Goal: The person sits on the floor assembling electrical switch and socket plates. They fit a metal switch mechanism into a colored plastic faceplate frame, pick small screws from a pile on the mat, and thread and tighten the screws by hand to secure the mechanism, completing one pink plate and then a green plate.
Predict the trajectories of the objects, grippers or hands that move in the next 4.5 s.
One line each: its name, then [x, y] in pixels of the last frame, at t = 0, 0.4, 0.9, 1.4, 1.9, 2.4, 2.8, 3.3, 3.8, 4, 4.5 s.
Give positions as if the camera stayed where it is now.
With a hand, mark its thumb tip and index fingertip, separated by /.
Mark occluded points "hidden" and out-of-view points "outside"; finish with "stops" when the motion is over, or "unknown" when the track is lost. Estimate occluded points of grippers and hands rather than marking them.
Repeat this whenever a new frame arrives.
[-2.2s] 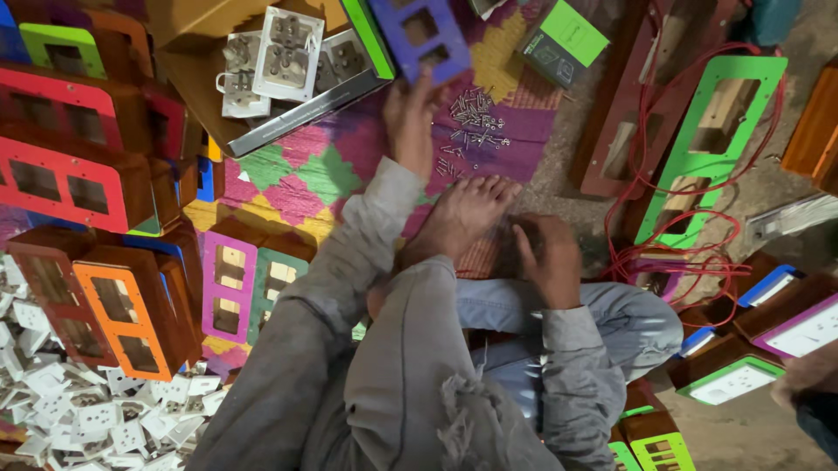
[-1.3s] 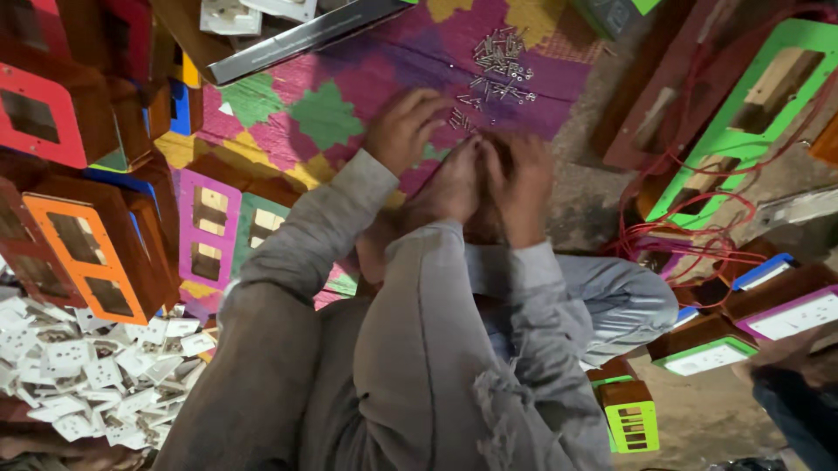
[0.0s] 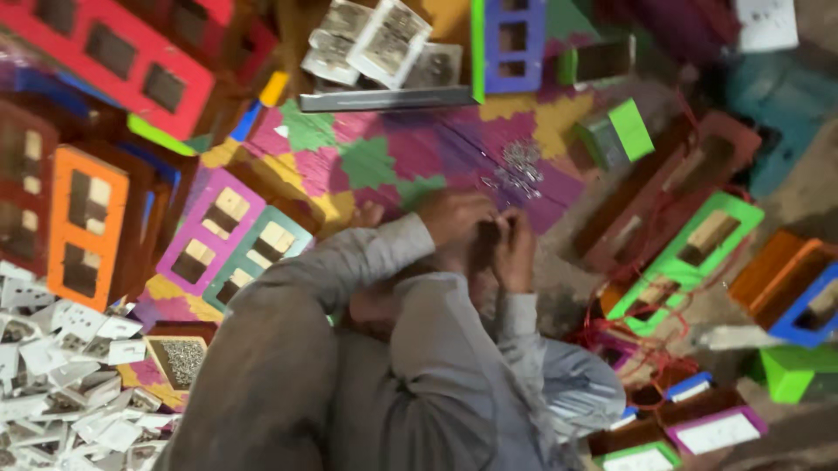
left hand: [495, 222]/[504, 213] [514, 224]/[518, 216] [517, 193]/[519, 215] [515, 195]/[507, 197] [518, 187]/[505, 202] [515, 187]/[507, 212] [520, 192]/[512, 207] [522, 186]/[512, 206] [535, 164]/[517, 196] [547, 151]/[522, 187] [530, 148]/[507, 146]
right hand: [499, 206]/[500, 207] [517, 215]/[520, 207] [516, 215]/[511, 216] [504, 217]/[504, 212] [501, 215]/[502, 212] [501, 215]/[501, 213] [504, 216]/[505, 214] [503, 213]/[506, 210] [508, 202]/[512, 201] [520, 192]/[526, 191] [527, 176]/[534, 173]

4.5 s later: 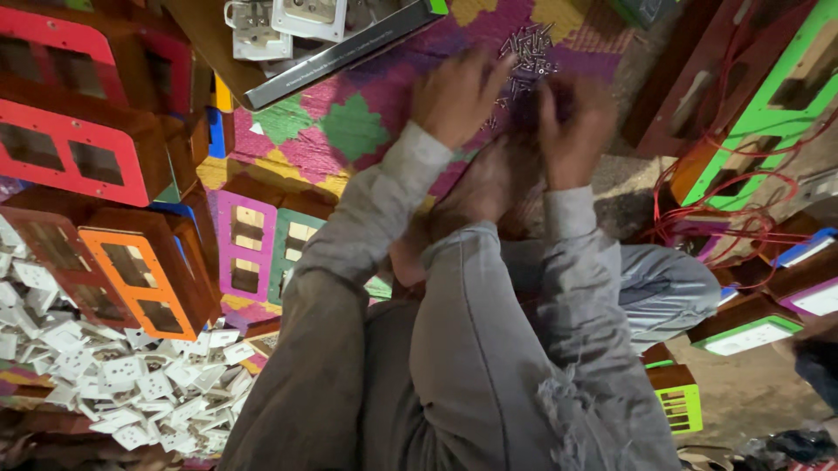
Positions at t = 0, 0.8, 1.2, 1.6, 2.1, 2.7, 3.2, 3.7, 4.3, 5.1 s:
left hand: [529, 44]/[501, 49] [499, 98]/[500, 79] [501, 95]/[505, 76] [513, 89]/[502, 78] [511, 125]/[504, 112] [502, 114]/[493, 109] [508, 93]/[512, 118] [504, 91]/[498, 126] [513, 87]/[510, 105] [521, 74]/[517, 109]
right hand: [538, 75]/[546, 68] [518, 85]/[530, 84] [500, 108]/[510, 101] [504, 122]/[511, 118] [506, 118]/[496, 120] [503, 133]/[501, 127] [504, 133]/[503, 128] [502, 128]/[504, 124] [506, 112]/[508, 103] [508, 106]/[508, 99]

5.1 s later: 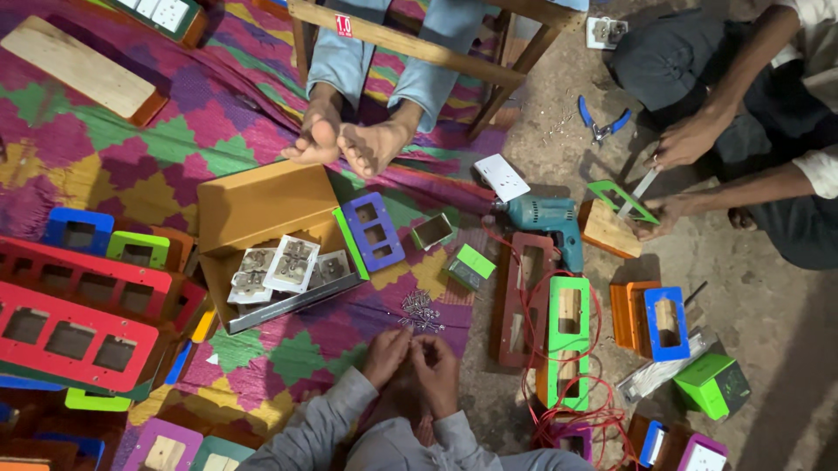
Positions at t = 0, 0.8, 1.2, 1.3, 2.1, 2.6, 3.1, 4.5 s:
left hand: [417, 317]/[418, 341] [412, 323]/[414, 344] [404, 324]/[410, 311] [406, 320]/[409, 311] [398, 349]/[399, 329] [406, 343]/[406, 331] [411, 349]/[412, 333] [411, 355]/[417, 343]
right hand: [411, 335]/[410, 331] [410, 346]/[412, 340] [419, 312]/[428, 312] [417, 308]/[427, 309] [400, 349]/[410, 342] [403, 347]/[409, 345] [408, 350]/[419, 348] [412, 354]/[418, 341]

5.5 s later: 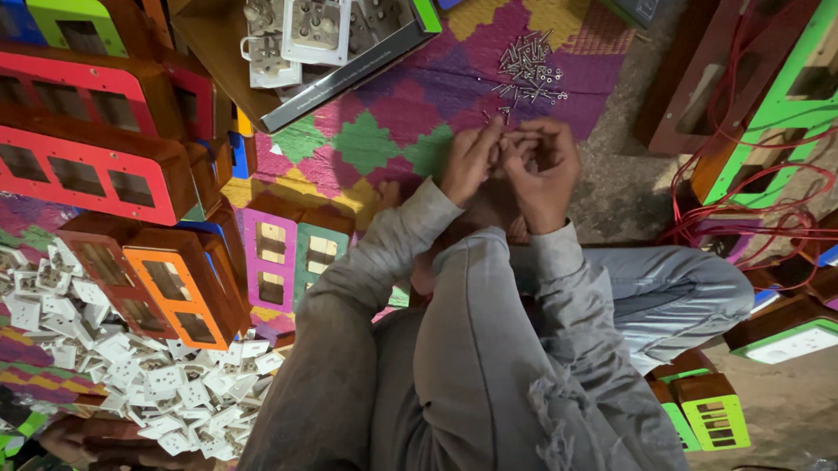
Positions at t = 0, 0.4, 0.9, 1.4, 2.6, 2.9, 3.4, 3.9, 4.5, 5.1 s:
left hand: [513, 97]/[519, 134] [504, 96]/[510, 133] [507, 103]/[516, 130] [511, 98]/[521, 123] [517, 104]/[526, 112] [518, 102]/[530, 121] [518, 106]/[522, 130] [520, 97]/[515, 127] [535, 71]/[517, 57] [489, 103]/[469, 95]
right hand: [503, 138]/[525, 120] [500, 138]/[520, 120] [496, 136]/[517, 117] [498, 134]/[515, 115] [507, 134]/[522, 111] [510, 134]/[526, 111] [509, 133]/[526, 118] [512, 124]/[532, 112] [555, 75]/[572, 67] [500, 108]/[516, 111]

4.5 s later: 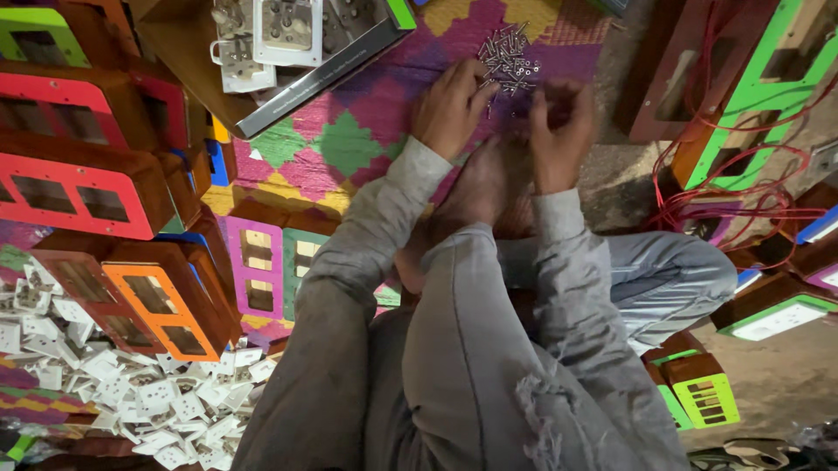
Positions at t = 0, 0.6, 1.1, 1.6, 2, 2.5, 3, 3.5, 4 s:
left hand: [513, 64]/[494, 51] [469, 98]/[448, 91] [501, 127]/[503, 103] [497, 133]/[493, 117] [504, 128]/[501, 122] [512, 105]/[510, 120] [508, 109]/[512, 130] [496, 116]/[500, 134] [507, 114]/[506, 128]
right hand: [533, 68]/[549, 59] [481, 103]/[496, 105] [517, 104]/[515, 97] [514, 121]/[507, 119] [524, 128]/[523, 124] [521, 126]/[524, 122] [515, 129]/[516, 124] [500, 146]/[504, 141] [503, 138]/[507, 134]

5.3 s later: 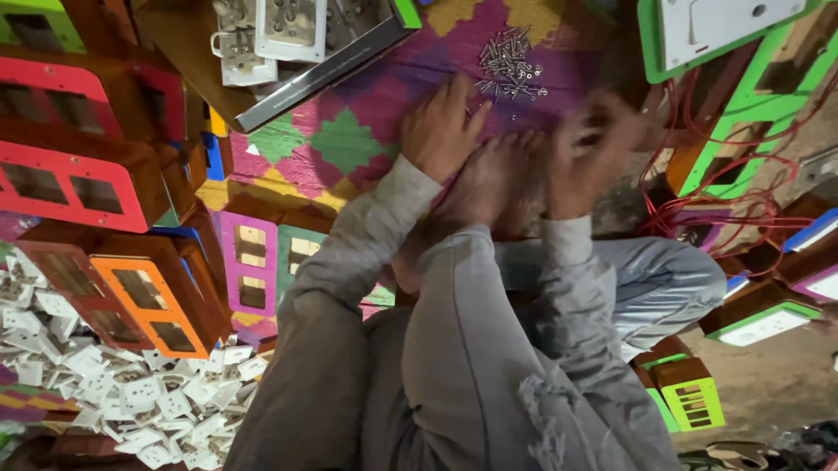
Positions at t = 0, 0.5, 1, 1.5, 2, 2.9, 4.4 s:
green faceplate with white switch and socket: [717, 26] [698, 40] [680, 54] [537, 154] [560, 169] [590, 169] [708, 191]
small brown wooden switch box: hidden hidden [601, 47] [514, 139] [536, 154] [553, 157] [579, 175]
left hand: [500, 90]/[476, 76] [540, 82]/[520, 72] [552, 129]/[533, 68] [518, 190]/[508, 71] [536, 221]/[562, 85] [561, 181]/[561, 114] [596, 180]/[610, 110]

